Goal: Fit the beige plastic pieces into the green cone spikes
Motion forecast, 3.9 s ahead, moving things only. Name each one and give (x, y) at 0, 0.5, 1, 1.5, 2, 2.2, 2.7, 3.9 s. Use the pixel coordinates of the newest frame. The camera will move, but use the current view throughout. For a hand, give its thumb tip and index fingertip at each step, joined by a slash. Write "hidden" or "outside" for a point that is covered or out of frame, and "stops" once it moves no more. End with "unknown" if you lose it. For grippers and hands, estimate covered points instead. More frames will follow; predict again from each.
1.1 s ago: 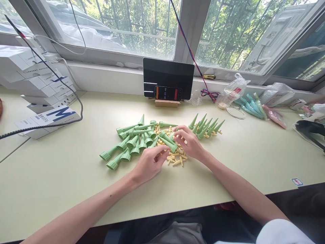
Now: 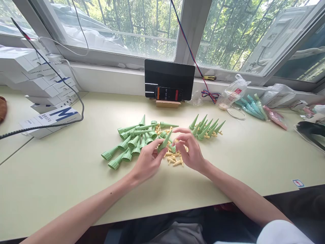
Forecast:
left hand: (169, 149)/(170, 146) (167, 142)/(164, 144) (168, 143)/(164, 146) (166, 142)/(166, 146) (166, 143)/(164, 146) (167, 143)/(164, 145) (170, 148)/(168, 143) (170, 151)/(169, 143)
right hand: (178, 143)/(176, 141) (178, 140)/(174, 137) (177, 141)/(173, 140) (177, 142)/(175, 141) (174, 146)/(171, 144) (173, 145)/(170, 144) (173, 145)/(170, 143) (174, 143)/(175, 149)

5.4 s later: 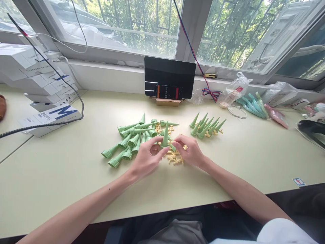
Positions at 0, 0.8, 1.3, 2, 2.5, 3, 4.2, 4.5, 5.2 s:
left hand: (170, 148)/(168, 142) (170, 149)/(167, 142) (170, 147)/(168, 142) (169, 148)/(170, 146) (170, 147)/(170, 145) (170, 148)/(171, 147) (169, 147)/(170, 145) (170, 148)/(170, 148) (168, 150)/(170, 149)
right hand: (174, 143)/(175, 148) (174, 143)/(176, 147) (173, 144)/(173, 144) (174, 146)/(177, 152) stops

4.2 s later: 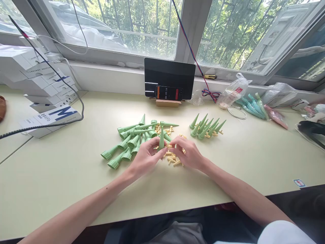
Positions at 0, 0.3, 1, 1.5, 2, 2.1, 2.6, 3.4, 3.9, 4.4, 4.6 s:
green cone spike: (161, 140) (163, 141) (165, 144) (164, 145) (165, 145) (165, 145) (162, 143) (170, 147) (187, 128) stops
right hand: (171, 149)/(171, 149) (172, 148)/(173, 151) (172, 149)/(174, 153) (171, 149)/(173, 153) (172, 148)/(174, 153) (172, 148)/(174, 153) (176, 142)/(178, 150) (180, 143)/(177, 144) (191, 125)/(188, 125) stops

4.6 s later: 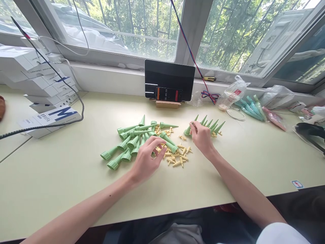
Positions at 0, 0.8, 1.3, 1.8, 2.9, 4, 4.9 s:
green cone spike: (171, 146) (168, 144) (169, 145) (168, 140) (156, 137) (158, 138) (160, 136)
beige plastic piece: (182, 138) hidden hidden hidden (182, 137) (178, 139) (178, 143)
left hand: (165, 149)/(168, 146) (172, 162)/(166, 168) (173, 163)/(162, 173) (170, 156)/(167, 162) (164, 142)/(164, 143) (165, 142)/(168, 141) (165, 142)/(169, 141)
right hand: (191, 125)/(188, 126) (172, 148)/(177, 147) (171, 151)/(177, 150) (170, 149)/(174, 144) (182, 136)/(181, 137) (181, 141)/(177, 142) (177, 145)/(176, 145)

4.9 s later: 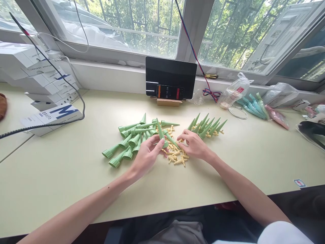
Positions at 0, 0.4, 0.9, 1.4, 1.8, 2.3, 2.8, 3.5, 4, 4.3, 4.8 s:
green cone spike: (161, 134) (163, 134) (165, 136) (167, 138) (169, 139) (168, 139) (167, 137) (165, 136) (167, 139) (167, 138) (169, 141)
beige plastic piece: (179, 141) (179, 141) (178, 139) (174, 142) (174, 142) (175, 141) (173, 143) (172, 141) (172, 143) (172, 143) (174, 145)
left hand: (167, 140)/(170, 139) (169, 142)/(173, 139) (169, 143)/(174, 139) (171, 145)/(175, 141) (172, 145)/(176, 142) (170, 145)/(175, 141) (171, 146)/(173, 140) (170, 144)/(170, 139) (171, 145)/(171, 142) (171, 147)/(171, 142) (170, 150)/(175, 140)
right hand: (179, 143)/(178, 143) (178, 144)/(179, 144) (178, 141)/(179, 140) (176, 144)/(177, 144) (178, 145)/(173, 143) (179, 143)/(176, 141) (179, 144)/(177, 147) (175, 144)/(175, 141) (178, 144)/(173, 146) (177, 144)/(175, 147) (177, 143)/(180, 153)

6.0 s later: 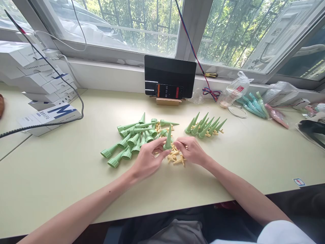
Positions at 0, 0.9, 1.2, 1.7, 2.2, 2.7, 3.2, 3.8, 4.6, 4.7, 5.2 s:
right hand: (174, 142)/(183, 151) (174, 145)/(176, 149) (176, 145)/(173, 148) (176, 144)/(175, 147) (173, 143)/(179, 152) (173, 142)/(178, 153) (174, 142)/(181, 152) stops

